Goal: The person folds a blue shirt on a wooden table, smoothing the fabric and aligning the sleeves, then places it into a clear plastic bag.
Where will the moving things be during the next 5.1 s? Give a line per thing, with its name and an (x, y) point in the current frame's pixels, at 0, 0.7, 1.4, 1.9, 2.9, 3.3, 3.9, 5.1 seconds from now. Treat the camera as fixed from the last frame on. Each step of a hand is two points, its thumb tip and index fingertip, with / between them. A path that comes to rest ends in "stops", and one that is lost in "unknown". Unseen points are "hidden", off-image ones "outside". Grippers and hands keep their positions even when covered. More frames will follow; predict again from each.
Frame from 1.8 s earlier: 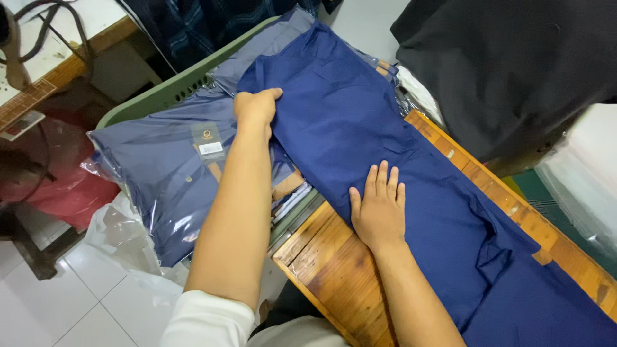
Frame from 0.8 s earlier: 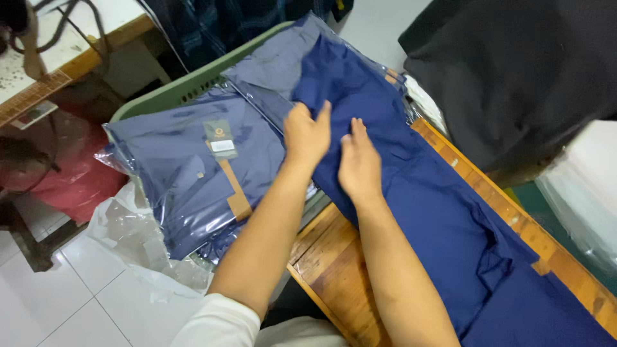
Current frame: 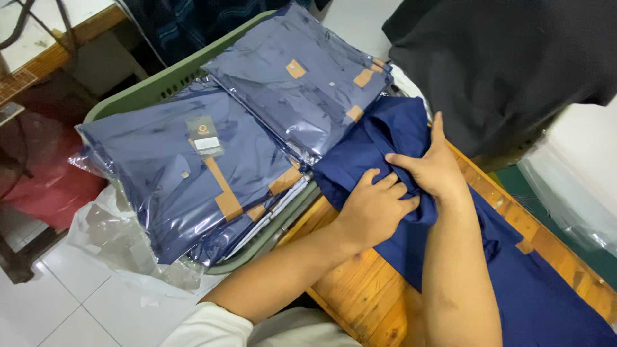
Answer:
blue shirt with tan trim: (487, 241) (475, 256) (479, 260) (487, 263) (498, 276) (494, 285) (509, 290) (530, 296)
left hand: (405, 208)/(420, 201) (451, 277)/(475, 268) (435, 275)/(456, 252) (437, 294)/(474, 264) outside/(518, 344) outside/(511, 344) (455, 305)/(453, 302) (505, 301)/(530, 310)
right hand: (384, 157)/(437, 111) (452, 210)/(474, 191) (512, 202)/(487, 210) (493, 232)/(509, 217) (535, 301)/(545, 294) (538, 300)/(563, 294) outside/(500, 345) (477, 332)/(481, 328)

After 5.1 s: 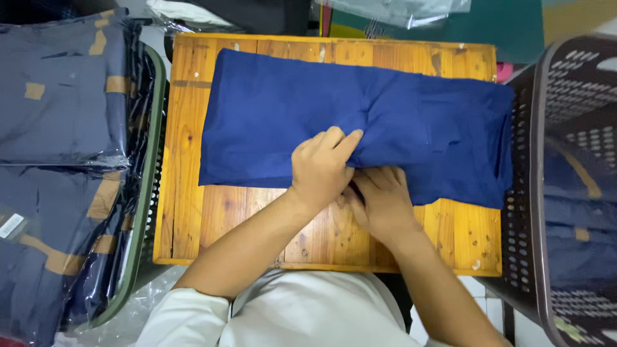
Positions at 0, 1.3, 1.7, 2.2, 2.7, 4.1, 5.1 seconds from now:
blue shirt with tan trim: (359, 123) (360, 132) (361, 129) (359, 134) (359, 131) (351, 131) (345, 129)
left hand: (339, 146)/(357, 138) (341, 75)/(360, 71) (358, 65)/(359, 69) (364, 55)/(357, 56) (378, 145)/(384, 94) (340, 192)/(356, 170) (226, 127)/(213, 120)
right hand: (344, 188)/(352, 181) (404, 81)/(416, 59) (398, 99)/(403, 74) (404, 79)/(408, 67) (365, 126)/(388, 95) (414, 180)/(399, 178) (337, 150)/(355, 116)

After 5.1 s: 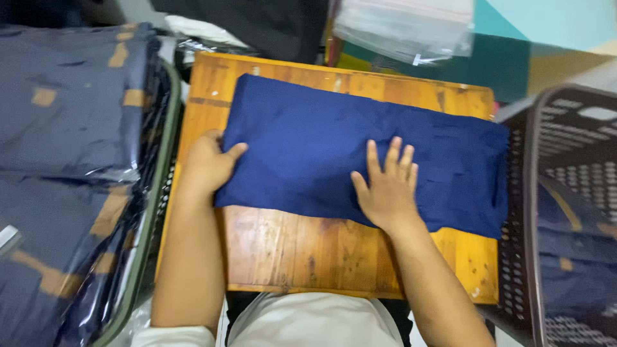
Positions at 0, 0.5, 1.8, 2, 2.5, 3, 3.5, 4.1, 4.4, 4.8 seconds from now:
blue shirt with tan trim: (362, 156) (361, 159) (455, 151) (449, 159) (442, 172) (428, 176) (365, 212) (359, 211) (360, 212) (363, 214)
left hand: (244, 146)/(230, 138) (231, 140)/(226, 143) (515, 143)/(497, 109) (531, 176)/(521, 133) (431, 216)/(437, 163) (388, 139)/(388, 113) (324, 250)/(301, 226) (315, 171)/(310, 164) (293, 174)/(308, 153) (309, 160)/(313, 176)
right hand: (353, 176)/(371, 145) (345, 166)/(368, 137) (482, 186)/(482, 134) (493, 193)/(492, 167) (484, 200)/(506, 169) (467, 194)/(491, 187) (412, 180)/(441, 156) (410, 181)/(423, 174) (426, 171)/(430, 171) (405, 193)/(413, 184)

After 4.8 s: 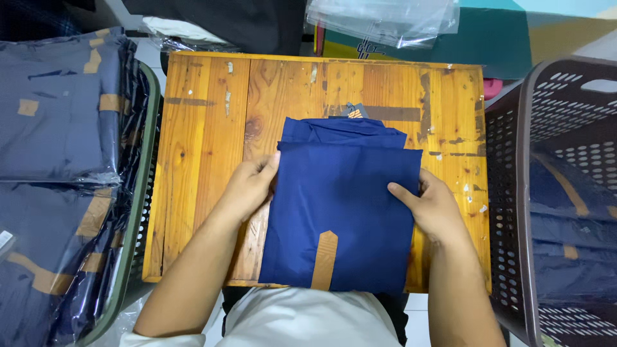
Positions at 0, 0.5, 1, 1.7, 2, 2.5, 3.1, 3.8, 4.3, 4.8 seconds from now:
blue shirt with tan trim: (341, 206) (342, 206) (346, 195) (345, 182) (344, 181) (343, 179) (341, 179) (340, 181) (342, 186) (338, 181)
left hand: (282, 154)/(289, 170) (295, 169)/(293, 166) (292, 174)/(299, 158) (286, 153)/(273, 113) (282, 152)/(297, 132) (286, 150)/(292, 119) (313, 163)/(300, 133) (277, 251)/(272, 211) (338, 165)/(330, 125) (341, 153)/(321, 116)
right hand: (384, 183)/(395, 174) (391, 186)/(396, 178) (414, 178)/(418, 158) (405, 153)/(414, 137) (411, 149)/(426, 127) (415, 143)/(423, 119) (381, 152)/(405, 128) (401, 217)/(415, 202) (351, 149)/(362, 119) (350, 142)/(368, 112)

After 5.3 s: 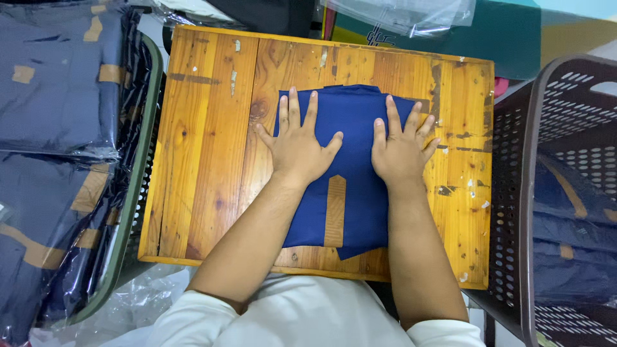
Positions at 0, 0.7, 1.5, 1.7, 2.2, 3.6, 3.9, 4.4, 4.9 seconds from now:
blue shirt with tan trim: (345, 169) (345, 170) (347, 163) (364, 154) (308, 152) (327, 173) (323, 170) (316, 166) (316, 172)
left hand: (340, 134)/(313, 95) (366, 251)/(363, 204) (378, 220)/(370, 175) (330, 184)/(340, 177) (250, 141)/(260, 125) (298, 108)/(291, 101) (281, 108)/(279, 111) (266, 115)/(260, 120) (274, 192)/(256, 175)
right hand: (378, 123)/(391, 99) (444, 204)/(439, 193) (410, 195)/(401, 183) (434, 169)/(418, 157) (412, 160)/(422, 148) (392, 150)/(405, 149) (388, 144)/(412, 121) (380, 149)/(410, 135) (374, 164)/(386, 160)

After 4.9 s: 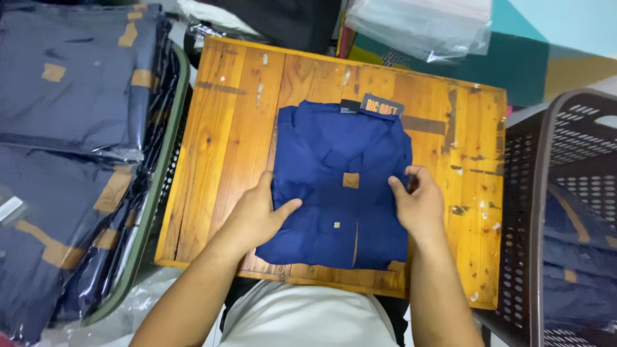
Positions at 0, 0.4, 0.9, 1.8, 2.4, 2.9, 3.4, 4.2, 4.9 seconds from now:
left hand: (300, 203)/(280, 184) (290, 110)/(282, 112) (293, 99)/(293, 94) (307, 106)/(307, 101) (292, 115)/(282, 118) (295, 158)/(294, 147) (288, 169)/(293, 162) (351, 127)/(353, 111) (352, 126)/(359, 122)
right hand: (392, 180)/(403, 176) (401, 136)/(400, 138) (411, 129)/(414, 122) (423, 118)/(424, 112) (406, 126)/(405, 132) (396, 160)/(409, 157) (357, 188)/(358, 179) (357, 196)/(365, 175) (375, 89)/(383, 91)

